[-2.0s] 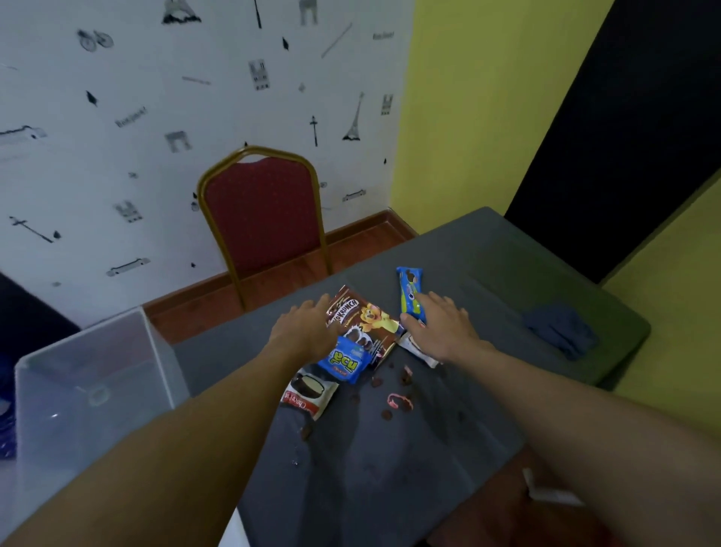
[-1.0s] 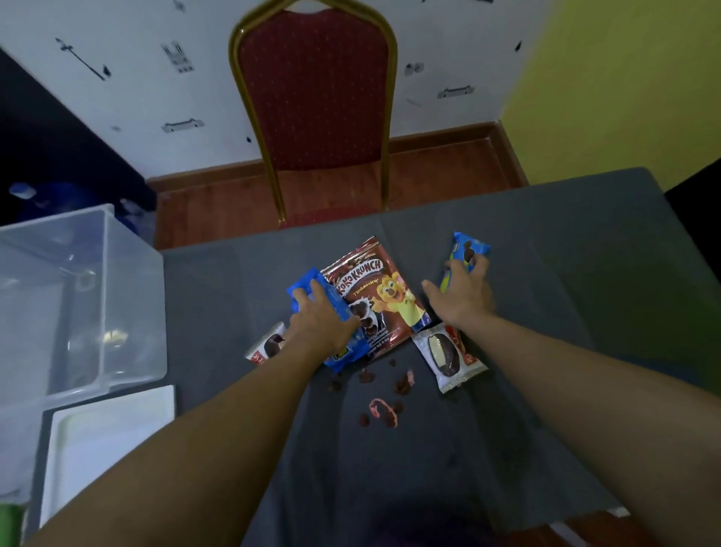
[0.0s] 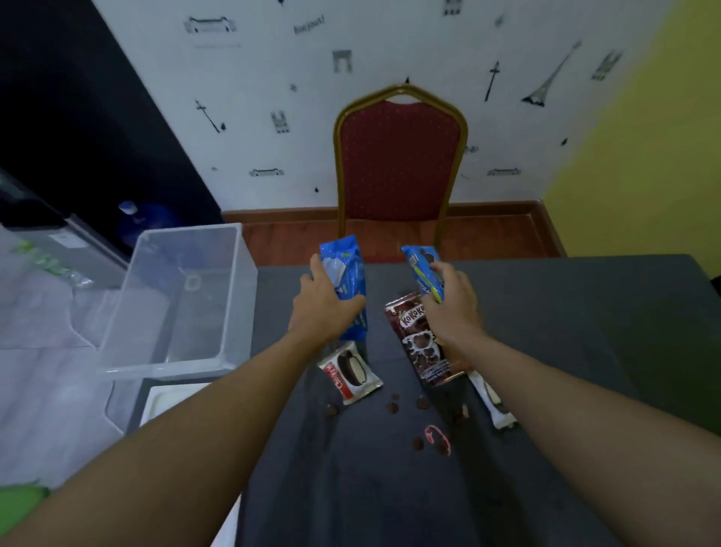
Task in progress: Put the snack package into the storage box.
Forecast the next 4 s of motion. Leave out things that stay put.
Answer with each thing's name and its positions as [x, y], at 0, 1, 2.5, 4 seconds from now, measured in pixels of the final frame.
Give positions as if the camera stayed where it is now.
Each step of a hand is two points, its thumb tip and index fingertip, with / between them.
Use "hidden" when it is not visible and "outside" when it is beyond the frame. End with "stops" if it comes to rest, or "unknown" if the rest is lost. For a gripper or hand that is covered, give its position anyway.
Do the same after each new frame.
wide blue wafer package: [345, 282] [77, 241] [89, 258] [216, 304]
narrow blue cookie package: [425, 272] [198, 245] [210, 277] [210, 277]
left hand: [361, 298]/[320, 253] [111, 260]/[51, 235] [110, 263]/[67, 256] [201, 321]/[207, 276]
right hand: [428, 296]/[431, 266] [214, 261]/[203, 235] [209, 254]/[217, 218] [217, 252]/[218, 217]

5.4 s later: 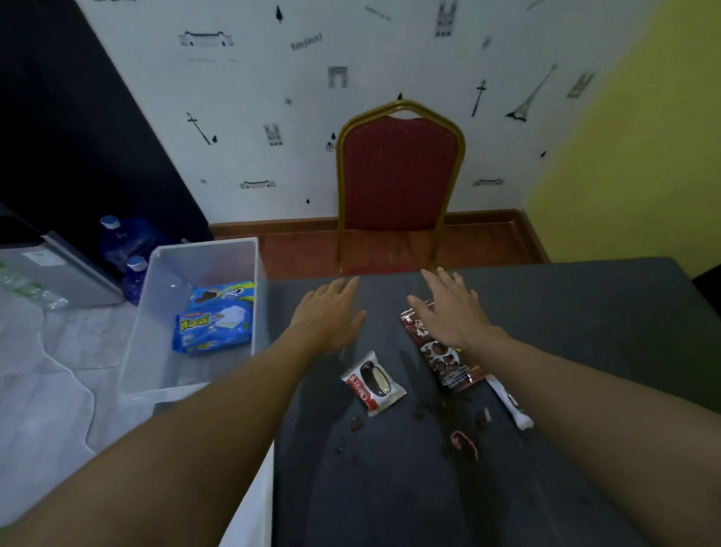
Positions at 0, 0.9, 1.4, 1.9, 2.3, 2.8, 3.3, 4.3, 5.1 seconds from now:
Choco Pie packet: [373, 383] [390, 389] [399, 361] [340, 311] [229, 295] [206, 359] [205, 374] [196, 367] [196, 367]
Choco Pie packet: [510, 403] [515, 390] [519, 363] [419, 308] [295, 274] [227, 265] [226, 264] [229, 348] [235, 362]
left hand: [364, 309]/[355, 273] [398, 403]/[383, 363] [414, 362]/[385, 347] [353, 320]/[333, 305] [241, 303]/[225, 281] [205, 373]/[223, 322] [196, 364]/[205, 351] [153, 305]/[136, 278] [157, 310]/[139, 279]
right hand: [411, 295]/[426, 269] [497, 406]/[512, 349] [503, 369]/[521, 351] [414, 318]/[416, 296] [299, 286]/[304, 259] [234, 276]/[237, 249] [233, 278]/[235, 250] [205, 338]/[215, 324] [231, 355]/[241, 348]

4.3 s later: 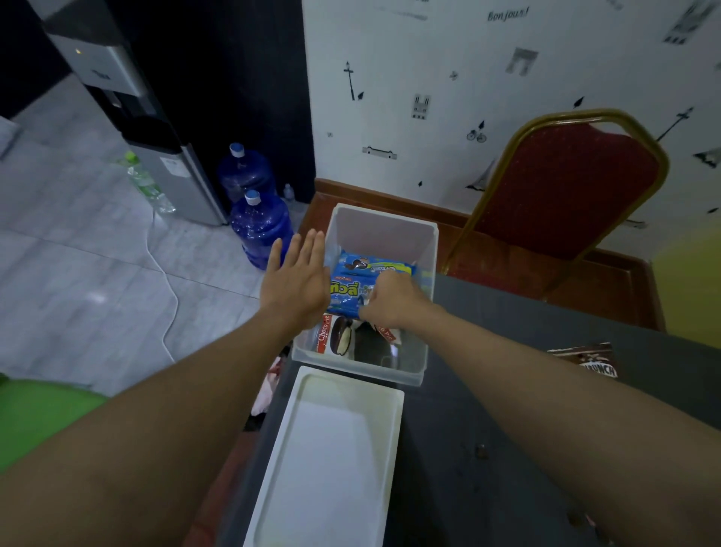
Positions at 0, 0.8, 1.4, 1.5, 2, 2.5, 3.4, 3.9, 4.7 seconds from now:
Choco Pie packet: [386, 332] [373, 342] [374, 343] [373, 343] [378, 342] [378, 342] [378, 342] [378, 342] hidden
brown Koko Krunch bag: [589, 362] [589, 362] [589, 362] [589, 362] [589, 362] [589, 362] [584, 397] [599, 398] [567, 318]
left hand: [329, 264]/[317, 231] [327, 269]/[318, 233] [330, 272]/[318, 232] [331, 276]/[319, 232] [374, 270]/[370, 230] [499, 298]/[496, 257] [551, 421]/[537, 373] [539, 416]/[534, 372] [490, 305]/[482, 264]
right hand: [362, 312]/[375, 301] [375, 335]/[381, 330] [377, 333]/[381, 326] [377, 325]/[381, 318] [422, 281]/[441, 244] [549, 315]/[571, 286] [608, 412]/[626, 389] [620, 411]/[626, 398] [596, 314]/[604, 307]

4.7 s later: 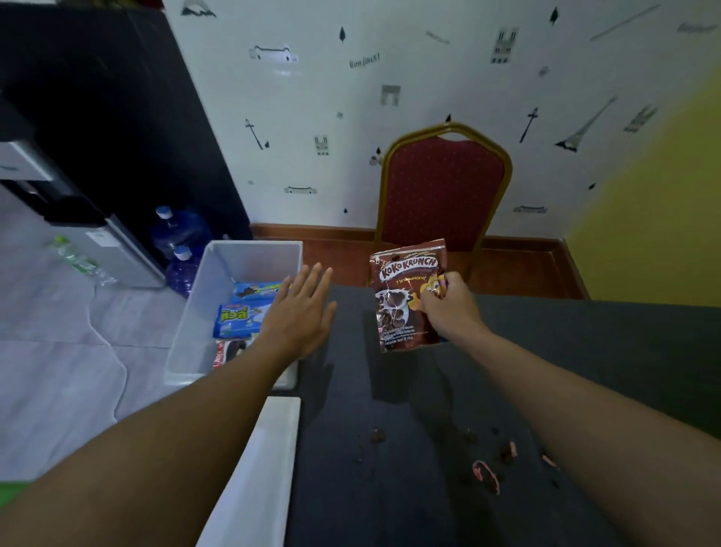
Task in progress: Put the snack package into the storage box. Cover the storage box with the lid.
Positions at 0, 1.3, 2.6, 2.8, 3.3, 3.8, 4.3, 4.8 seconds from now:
brown Koko Krunch bag: [410, 295] [251, 331] [242, 327] stops
white rectangular lid: [257, 476] [257, 476] [257, 476] [257, 476] [257, 476] [257, 476] [257, 476] [234, 493]
left hand: [335, 298]/[327, 265] [210, 313]/[189, 277] [194, 314]/[189, 282] [186, 313]/[182, 281] [178, 359]/[169, 318] [176, 443]/[182, 395] [182, 508]/[190, 456] [167, 522]/[166, 443]
right hand: [424, 287]/[433, 280] [234, 346]/[266, 311] [219, 327]/[234, 289] [222, 318]/[241, 282] [217, 346]/[238, 306] [219, 412]/[238, 362] [255, 493]/[276, 448] [274, 510]/[308, 445]

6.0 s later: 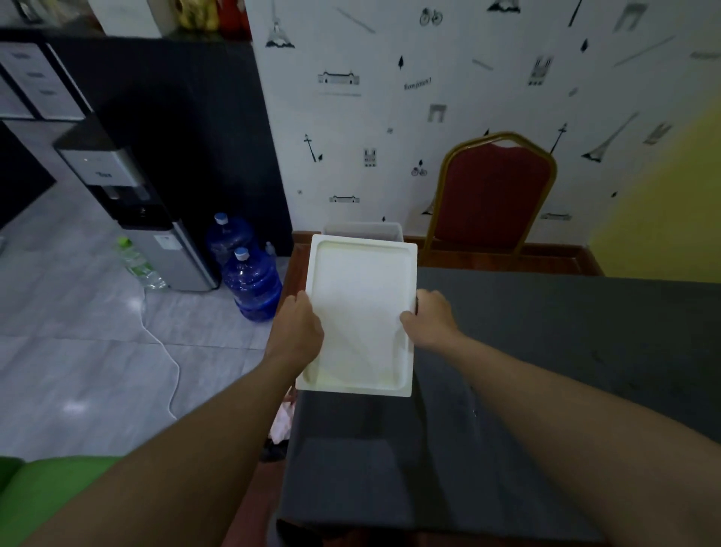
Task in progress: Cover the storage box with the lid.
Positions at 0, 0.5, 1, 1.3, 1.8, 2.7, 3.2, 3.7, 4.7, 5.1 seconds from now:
white rectangular lid: [358, 315] [363, 296] [362, 277] stops
left hand: [313, 309]/[310, 302] [323, 283]/[318, 278] [326, 266]/[319, 262] [331, 266]/[316, 246] [338, 253]/[327, 232] [339, 240]/[326, 219] [343, 259]/[326, 240] [348, 275]/[334, 254] [344, 257]/[329, 241] [346, 256]/[323, 235]
right hand: [406, 313]/[409, 311] [404, 278]/[411, 288] [404, 258]/[407, 268] [396, 255]/[404, 235] [371, 246]/[390, 225] [363, 249]/[377, 226] [368, 249]/[376, 238] [365, 276]/[385, 254] [357, 269]/[376, 244] [358, 247]/[373, 220]

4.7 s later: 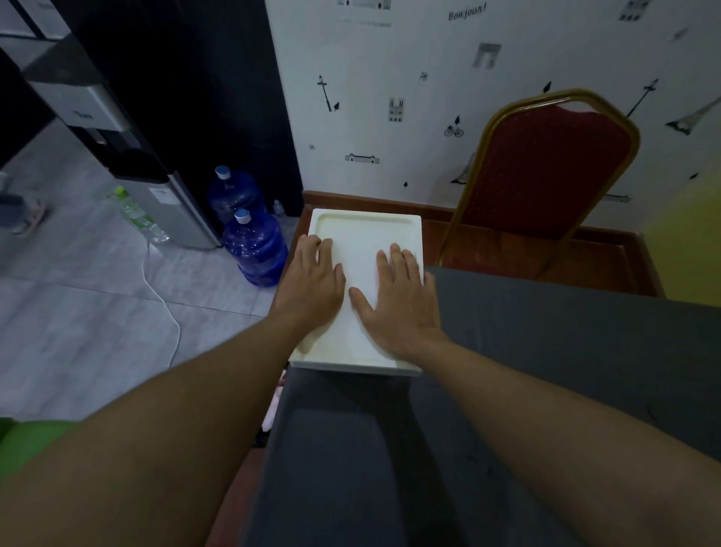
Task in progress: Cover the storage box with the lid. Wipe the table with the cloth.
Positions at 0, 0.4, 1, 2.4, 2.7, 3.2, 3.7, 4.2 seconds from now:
white rectangular lid: [360, 289] [362, 290] [361, 274] [361, 274] [361, 274] [361, 274] hidden hidden
left hand: [340, 264]/[324, 239] [343, 263]/[316, 231] [338, 264]/[319, 230] [635, 392]/[634, 320] outside outside outside outside
right hand: [354, 285]/[385, 249] [360, 252]/[385, 214] [367, 250]/[389, 218] outside outside outside outside outside

